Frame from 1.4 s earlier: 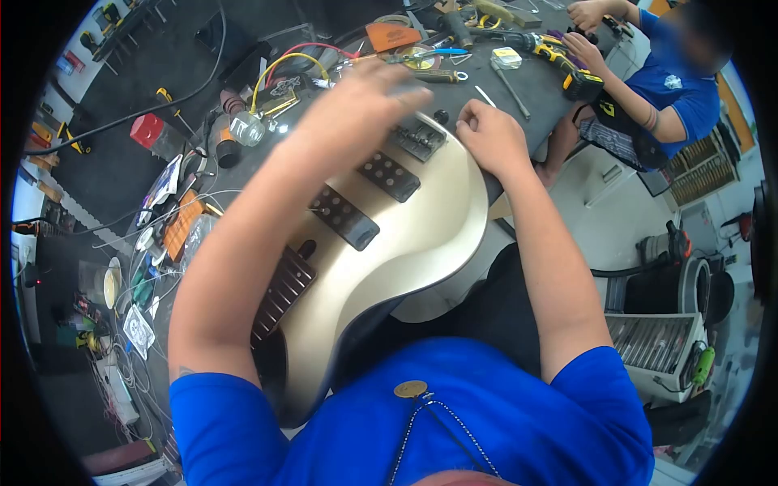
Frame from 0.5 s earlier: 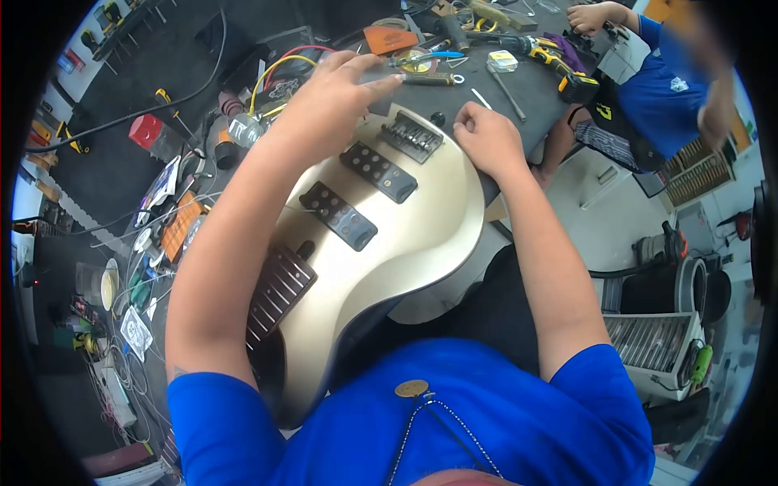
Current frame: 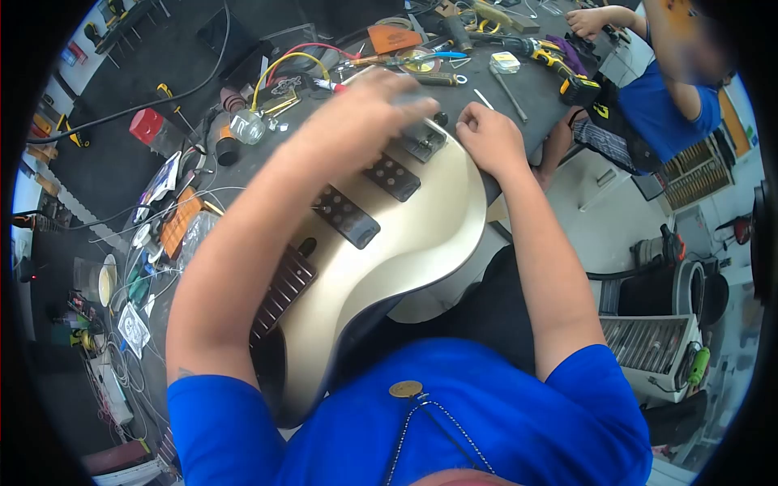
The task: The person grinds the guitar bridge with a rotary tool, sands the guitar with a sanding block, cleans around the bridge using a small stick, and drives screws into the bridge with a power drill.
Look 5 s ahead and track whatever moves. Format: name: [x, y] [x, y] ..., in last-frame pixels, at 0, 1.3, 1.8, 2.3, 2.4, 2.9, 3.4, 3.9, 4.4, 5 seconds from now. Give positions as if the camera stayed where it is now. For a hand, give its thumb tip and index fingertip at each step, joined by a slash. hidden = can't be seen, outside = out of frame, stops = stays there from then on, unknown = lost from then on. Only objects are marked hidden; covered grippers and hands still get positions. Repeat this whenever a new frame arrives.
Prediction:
grey-green sanding block: [413, 112] [417, 118] [395, 96] [412, 115] [382, 97] [426, 141] [429, 154] [414, 120] [420, 74] [418, 76]
left hand: [385, 125]/[432, 104] [384, 126]/[430, 107] [370, 120]/[421, 99] [375, 123]/[426, 104] [361, 113]/[410, 90] [390, 151]/[427, 126] [394, 149]/[434, 128] [385, 120]/[425, 92] [398, 99]/[419, 56] [404, 97]/[416, 55]
right hand: [463, 127]/[465, 127] [461, 127]/[465, 126] [461, 126]/[466, 126] [461, 129]/[465, 128] [463, 128]/[466, 128] [464, 125]/[465, 126] [466, 124]/[466, 124] [465, 124]/[463, 122] [468, 158]/[452, 143] [463, 162]/[452, 147]

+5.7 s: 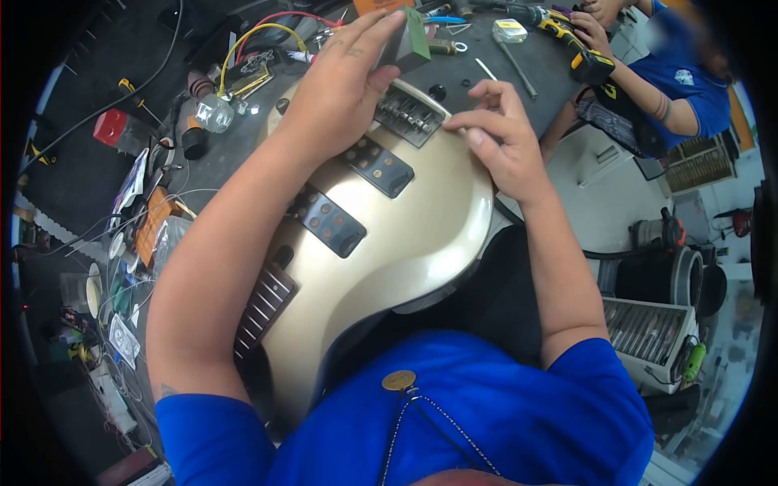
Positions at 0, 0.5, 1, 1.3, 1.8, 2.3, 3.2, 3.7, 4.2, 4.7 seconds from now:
grey-green sanding block: [407, 40] [404, 39] [405, 39] [413, 101] [386, 73] [402, 80] [395, 63] [441, 102] [412, 99] [410, 67]
left hand: [381, 73]/[392, 17] [382, 71]/[391, 15] [392, 65]/[400, 15] [390, 107]/[426, 70] [390, 109]/[407, 80] [402, 112]/[419, 84] [386, 95]/[396, 49] [342, 62]/[346, 19] [335, 52]/[337, 29] [336, 52]/[336, 30]
right hand: [466, 145]/[453, 126] [469, 153]/[452, 129] [462, 185]/[437, 159] [488, 123]/[478, 118] [484, 127]/[478, 123] [482, 128]/[478, 123] [483, 120]/[482, 101] [436, 124]/[422, 73] [401, 115]/[393, 79] [397, 89]/[391, 58]

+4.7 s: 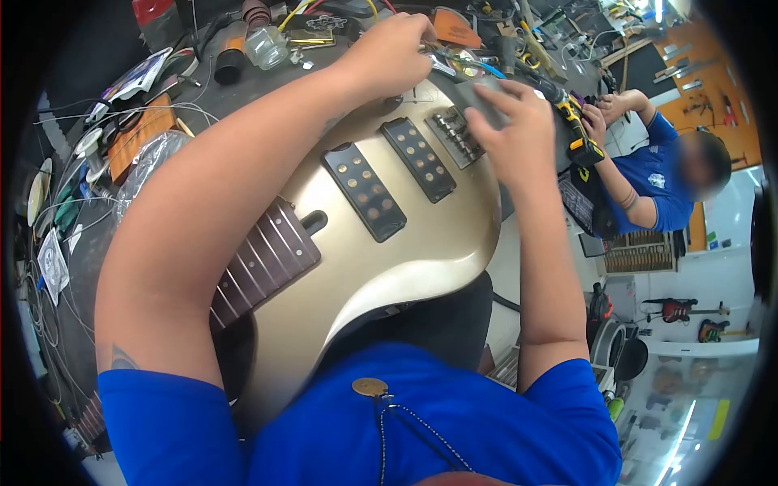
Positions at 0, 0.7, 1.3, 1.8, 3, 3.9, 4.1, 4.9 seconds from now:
grey-green sanding block: [486, 103] [464, 120] [476, 88] [467, 113] [472, 108] [462, 109] [487, 126] [496, 133]
right hand: [467, 115]/[473, 88] [450, 136]/[446, 103] [460, 109]/[462, 77] [449, 125]/[451, 95] [458, 119]/[464, 87] [459, 127]/[465, 96] [469, 138]/[472, 107] [480, 142]/[487, 112]

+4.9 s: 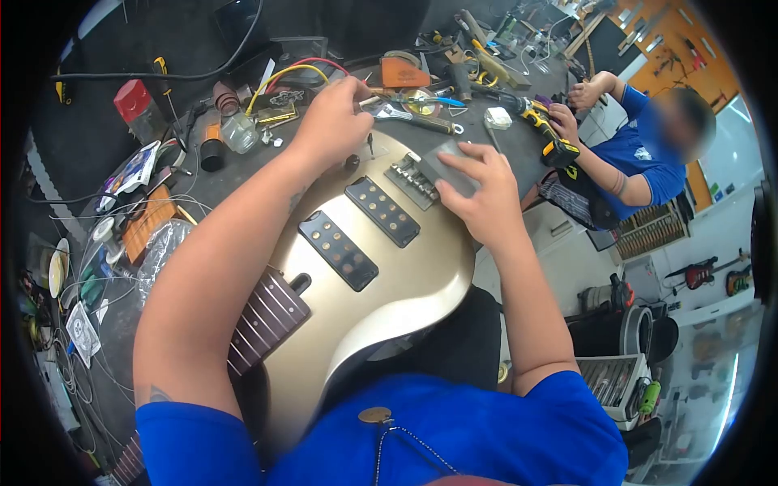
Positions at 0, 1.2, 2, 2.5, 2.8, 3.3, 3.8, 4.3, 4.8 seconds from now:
grey-green sanding block: [451, 168] [458, 178] [498, 114] stops
small white stick: hidden [476, 153] [476, 153] [476, 153] [476, 153] [472, 157] [471, 159] [464, 188] [446, 197]
left hand: [359, 114]/[363, 92] [361, 114]/[363, 98] [367, 128]/[370, 114] [372, 142]/[372, 131] [372, 140]/[371, 129] stops
right hand: [436, 181]/[437, 151] [457, 188]/[459, 158] [492, 130]/[500, 127] [496, 131]/[500, 129] [504, 138]/[506, 134] [486, 167]/[488, 166] [482, 167]/[486, 163] [473, 187]/[459, 185] [450, 194]/[457, 190]

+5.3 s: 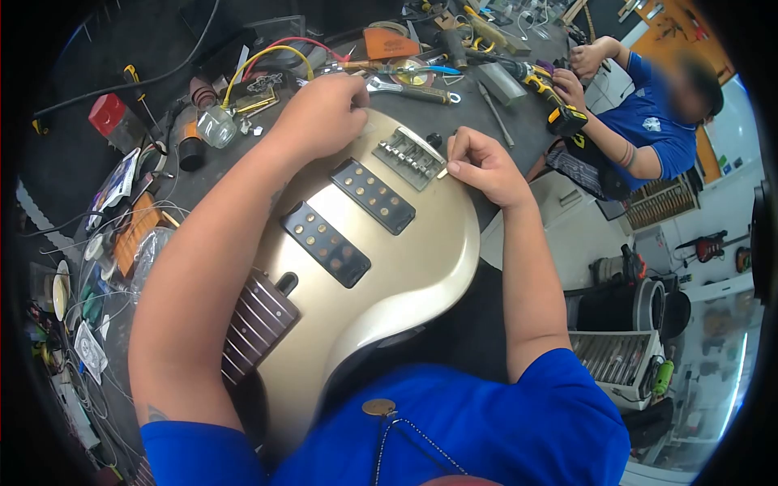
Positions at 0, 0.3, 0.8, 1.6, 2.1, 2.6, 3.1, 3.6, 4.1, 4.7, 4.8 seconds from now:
small white stick: [444, 173] [447, 177] [447, 176] [449, 162] [443, 171] [465, 170] [452, 174] [447, 199] [434, 196] [457, 201] [465, 195]
right hand: [449, 168]/[458, 167] [449, 169]/[460, 168] [450, 169]/[461, 168] [451, 165]/[461, 160] [448, 168]/[460, 163] [459, 153]/[467, 149] [451, 182]/[461, 176] [461, 203]/[454, 195] [467, 214]/[451, 200] [474, 204]/[465, 195] [476, 200]/[471, 192]

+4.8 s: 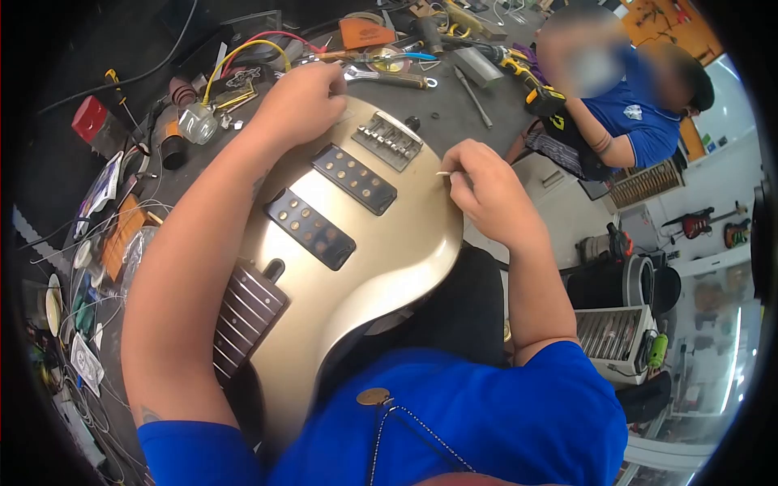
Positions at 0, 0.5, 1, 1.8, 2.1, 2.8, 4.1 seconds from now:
small white stick: [445, 174] [428, 172] [429, 163] [422, 171] stops
right hand: [456, 178]/[451, 170] [447, 179]/[442, 169] [447, 172]/[436, 160] [440, 175]/[424, 166] stops

